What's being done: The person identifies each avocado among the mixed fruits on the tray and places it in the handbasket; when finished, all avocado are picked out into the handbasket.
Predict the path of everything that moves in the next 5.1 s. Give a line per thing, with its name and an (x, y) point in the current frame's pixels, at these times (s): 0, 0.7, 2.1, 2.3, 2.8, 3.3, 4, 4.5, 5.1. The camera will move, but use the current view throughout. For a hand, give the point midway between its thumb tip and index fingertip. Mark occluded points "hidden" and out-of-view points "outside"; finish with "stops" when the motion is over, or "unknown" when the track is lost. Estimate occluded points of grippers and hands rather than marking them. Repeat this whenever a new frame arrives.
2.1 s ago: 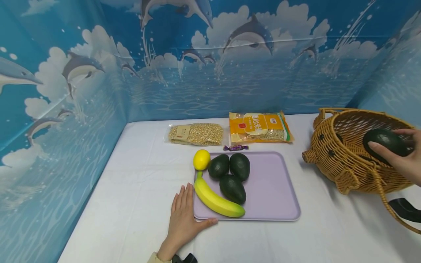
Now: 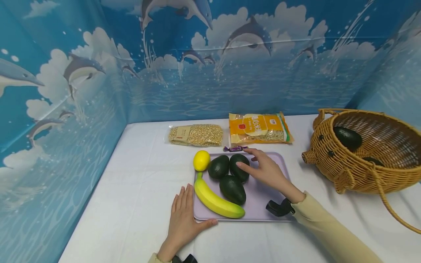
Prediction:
dark green avocado: (239, 167) (240, 167) (257, 169) (259, 167) (267, 161) (283, 153) (324, 142) (357, 139) (382, 138)
right hand: (248, 157) (242, 159) (259, 161) (261, 160) (270, 153) (287, 146) (330, 135) (364, 131) (390, 128)

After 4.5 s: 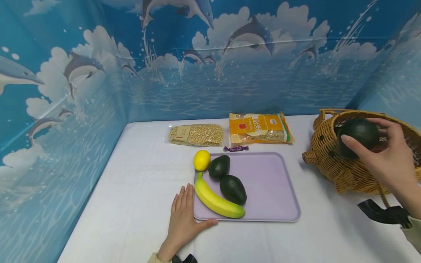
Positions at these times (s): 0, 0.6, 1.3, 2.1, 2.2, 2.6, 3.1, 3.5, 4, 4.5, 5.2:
dark green avocado: (358, 139) (384, 138) (391, 142) (387, 144) (383, 145) (360, 153) stops
right hand: (365, 131) (391, 128) (399, 129) (396, 131) (399, 131) (395, 135) (334, 151) (287, 163) (254, 174) (239, 180) (236, 183)

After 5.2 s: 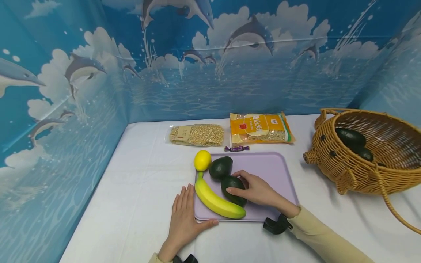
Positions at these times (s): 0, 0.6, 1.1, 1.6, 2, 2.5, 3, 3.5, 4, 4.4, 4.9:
dark green avocado: (234, 190) (244, 193) (252, 189) (262, 179) (274, 168) (305, 156) (346, 145) (377, 140) (389, 140) (394, 141) (392, 143)
right hand: (236, 183) (246, 186) (255, 182) (265, 172) (277, 161) (310, 149) (353, 136) (384, 131) (398, 129) (401, 131) (402, 132)

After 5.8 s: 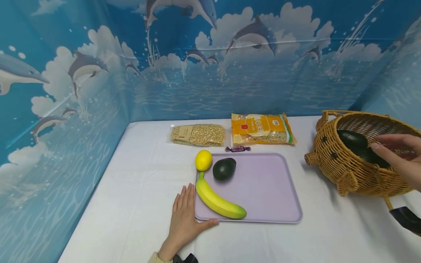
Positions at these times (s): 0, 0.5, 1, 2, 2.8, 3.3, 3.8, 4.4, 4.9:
dark green avocado: (224, 169) (224, 169) (224, 169) (225, 171) (229, 176) (239, 179) (254, 177) (279, 156) (320, 141)
right hand: (383, 140) (316, 151) (253, 161) (225, 171) (230, 176) (240, 179) (255, 175) (282, 152) (327, 136)

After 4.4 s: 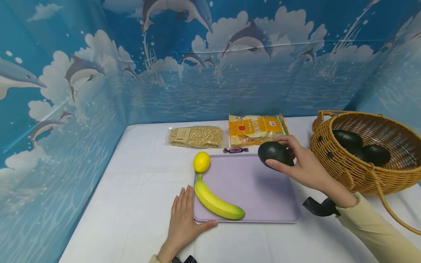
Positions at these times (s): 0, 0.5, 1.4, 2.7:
dark green avocado: (276, 156) (316, 141) (382, 139) (382, 156)
right hand: (278, 152) (322, 136) (391, 129) unknown

